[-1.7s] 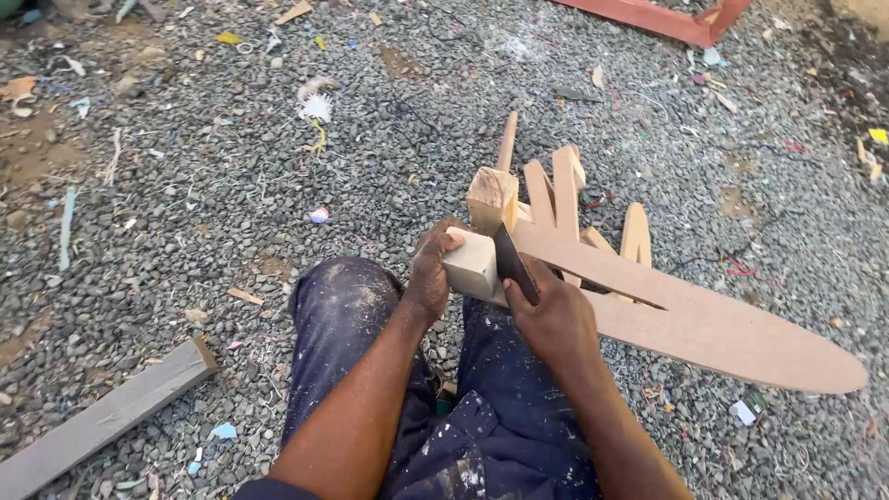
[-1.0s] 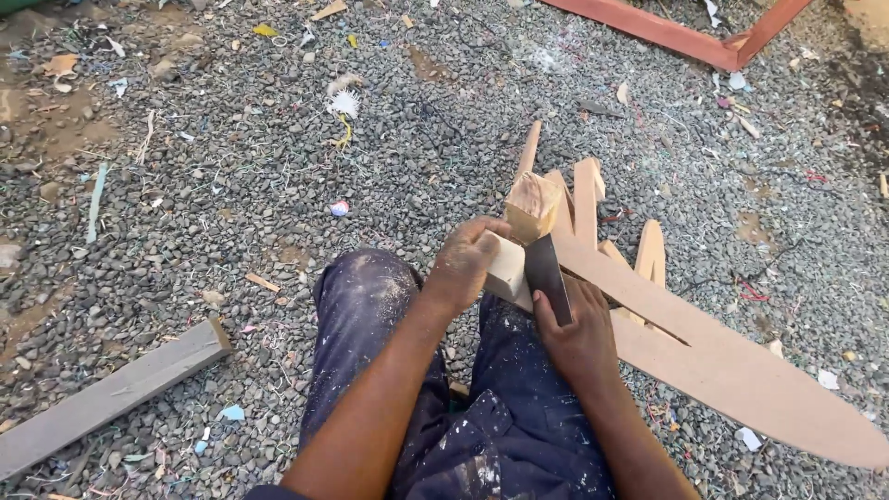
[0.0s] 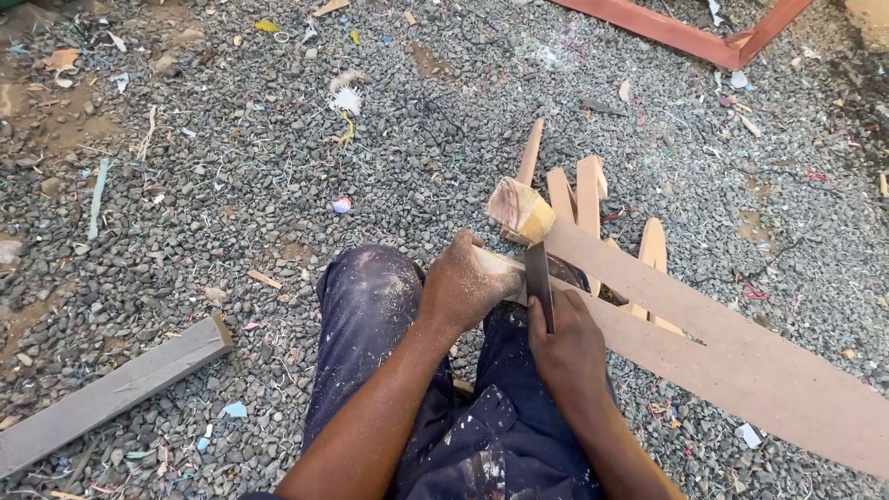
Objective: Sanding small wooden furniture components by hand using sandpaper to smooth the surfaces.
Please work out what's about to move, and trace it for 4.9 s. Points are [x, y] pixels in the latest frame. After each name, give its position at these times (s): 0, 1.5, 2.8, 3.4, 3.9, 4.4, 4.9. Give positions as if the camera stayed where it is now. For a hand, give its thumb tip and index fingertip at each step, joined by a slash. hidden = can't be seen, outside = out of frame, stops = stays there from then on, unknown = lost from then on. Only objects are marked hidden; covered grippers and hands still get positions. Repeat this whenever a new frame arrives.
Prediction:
forked wooden piece with block ends: [667, 353] [681, 340] [691, 326] [693, 326] [691, 337] [692, 341] [691, 330]
dark folded sandpaper: [538, 282] [539, 273] [531, 278] [531, 270] [540, 262] [540, 284] [534, 267]
right hand: [535, 305]/[541, 288] [534, 291]/[541, 291] [527, 298]/[531, 294] [535, 294]/[538, 286] [542, 281]/[539, 271] [532, 305]/[535, 298] [526, 287]/[535, 284]

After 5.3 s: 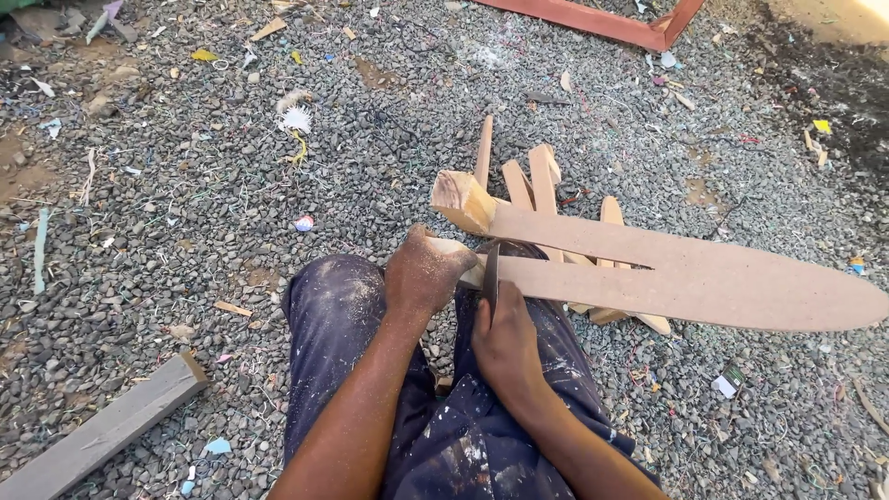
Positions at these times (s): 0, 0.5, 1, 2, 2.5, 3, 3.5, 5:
forked wooden piece with block ends: [639, 287] [635, 292] [634, 296] [636, 316] [628, 307] [619, 286] stops
dark folded sandpaper: [490, 276] [493, 262] [494, 270] [501, 260] [496, 274] [490, 279] [487, 258] [488, 263]
right hand: [487, 299]/[491, 296] [492, 282]/[498, 279] [487, 289]/[494, 284] [490, 281]/[501, 277] [487, 294]/[491, 300] [480, 299]/[486, 303] [483, 276]/[487, 273] [489, 283]/[491, 295]

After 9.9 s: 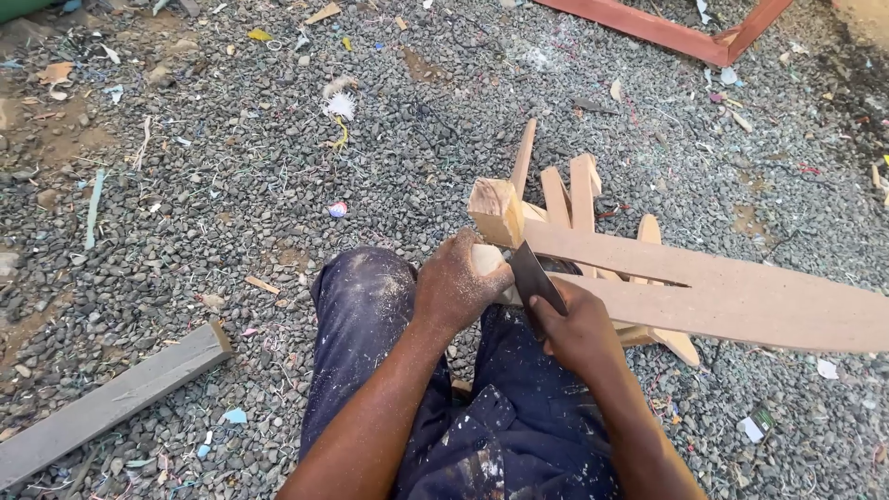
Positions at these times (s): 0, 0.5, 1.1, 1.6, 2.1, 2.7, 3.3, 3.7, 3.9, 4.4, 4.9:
forked wooden piece with block ends: [670, 304] [669, 305] [670, 299] [672, 294] [670, 293] [668, 293] [662, 296] [664, 290] stops
right hand: [535, 302]/[532, 315] [533, 299]/[526, 311] [528, 299]/[525, 320] [532, 304]/[525, 320] [531, 308]/[522, 328] [522, 302]/[516, 323] [524, 299]/[514, 315] [526, 298]/[518, 313] [528, 287]/[518, 302] [526, 297]/[519, 314] [524, 309]/[517, 324]

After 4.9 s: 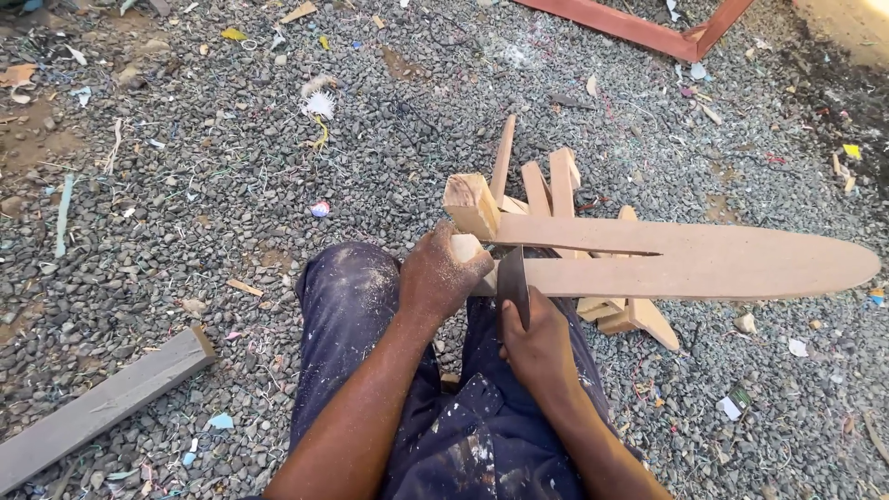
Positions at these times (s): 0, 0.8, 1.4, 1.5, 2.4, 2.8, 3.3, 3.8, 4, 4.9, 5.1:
forked wooden piece with block ends: [643, 275] [644, 274] [644, 273] [643, 277] [643, 273] [643, 267] [648, 268] [653, 308] [646, 329] [648, 307] [644, 312]
dark folded sandpaper: [511, 283] [515, 271] [513, 276] [513, 264] [514, 267] [515, 282] [520, 290] [529, 289] [519, 274] [516, 255] [510, 278]
left hand: [496, 256]/[461, 243] [494, 258]/[462, 245] [493, 257]/[462, 243] [493, 257]/[463, 243] [489, 256]/[460, 241] [486, 255]/[456, 244] [487, 261]/[456, 249] [488, 273]/[463, 248] stops
right hand: [508, 301]/[502, 316] [513, 287]/[503, 305] [509, 290]/[503, 309] [513, 278]/[503, 294] [511, 285]/[506, 302] [515, 300]/[509, 316] [516, 310]/[521, 298] [526, 311]/[534, 283] [517, 295]/[522, 273] [509, 276]/[517, 276] [509, 292]/[511, 287]

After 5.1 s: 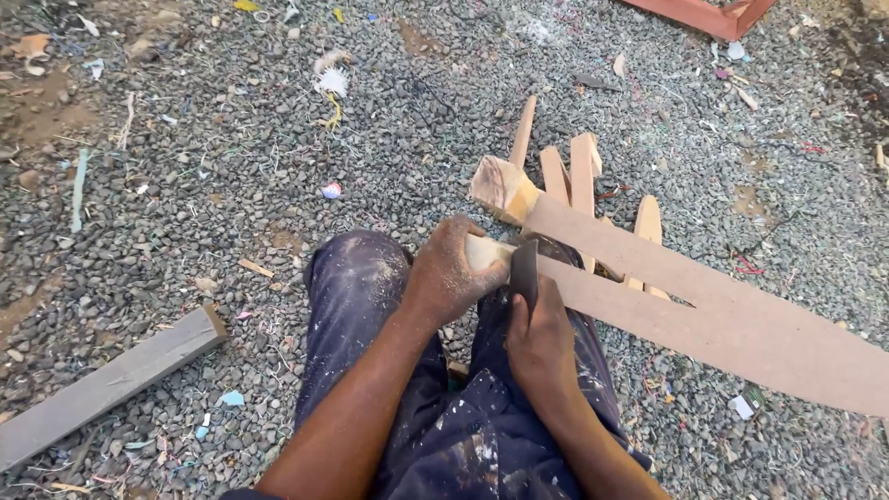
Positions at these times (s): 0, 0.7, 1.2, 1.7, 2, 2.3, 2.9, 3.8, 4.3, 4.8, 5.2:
forked wooden piece with block ends: [667, 319] [666, 307] [655, 287] [618, 252] [592, 231] [585, 230] [555, 221] [511, 235] [518, 236] [524, 228] [532, 240]
dark folded sandpaper: [524, 274] [522, 272] [551, 294] [550, 277] [555, 287] [562, 293] [514, 306] [451, 280] [451, 241] [465, 249] [456, 250]
left hand: [507, 265]/[481, 237] [503, 259]/[475, 236] [500, 269]/[478, 228] [520, 271]/[497, 212] [514, 284]/[519, 232] [526, 278]/[533, 236] [495, 235]/[503, 221] [438, 193]/[455, 205] [438, 195]/[450, 207] [433, 201]/[453, 215] [440, 207]/[458, 220]
right hand: [522, 289]/[524, 283] [509, 296]/[513, 302] [544, 319]/[552, 303] [544, 294]/[560, 274] [541, 315]/[562, 268] [543, 317]/[573, 266] [521, 351]/[529, 273] [426, 310]/[456, 246] [432, 255]/[459, 210] [454, 243]/[470, 203] [456, 209]/[462, 208]

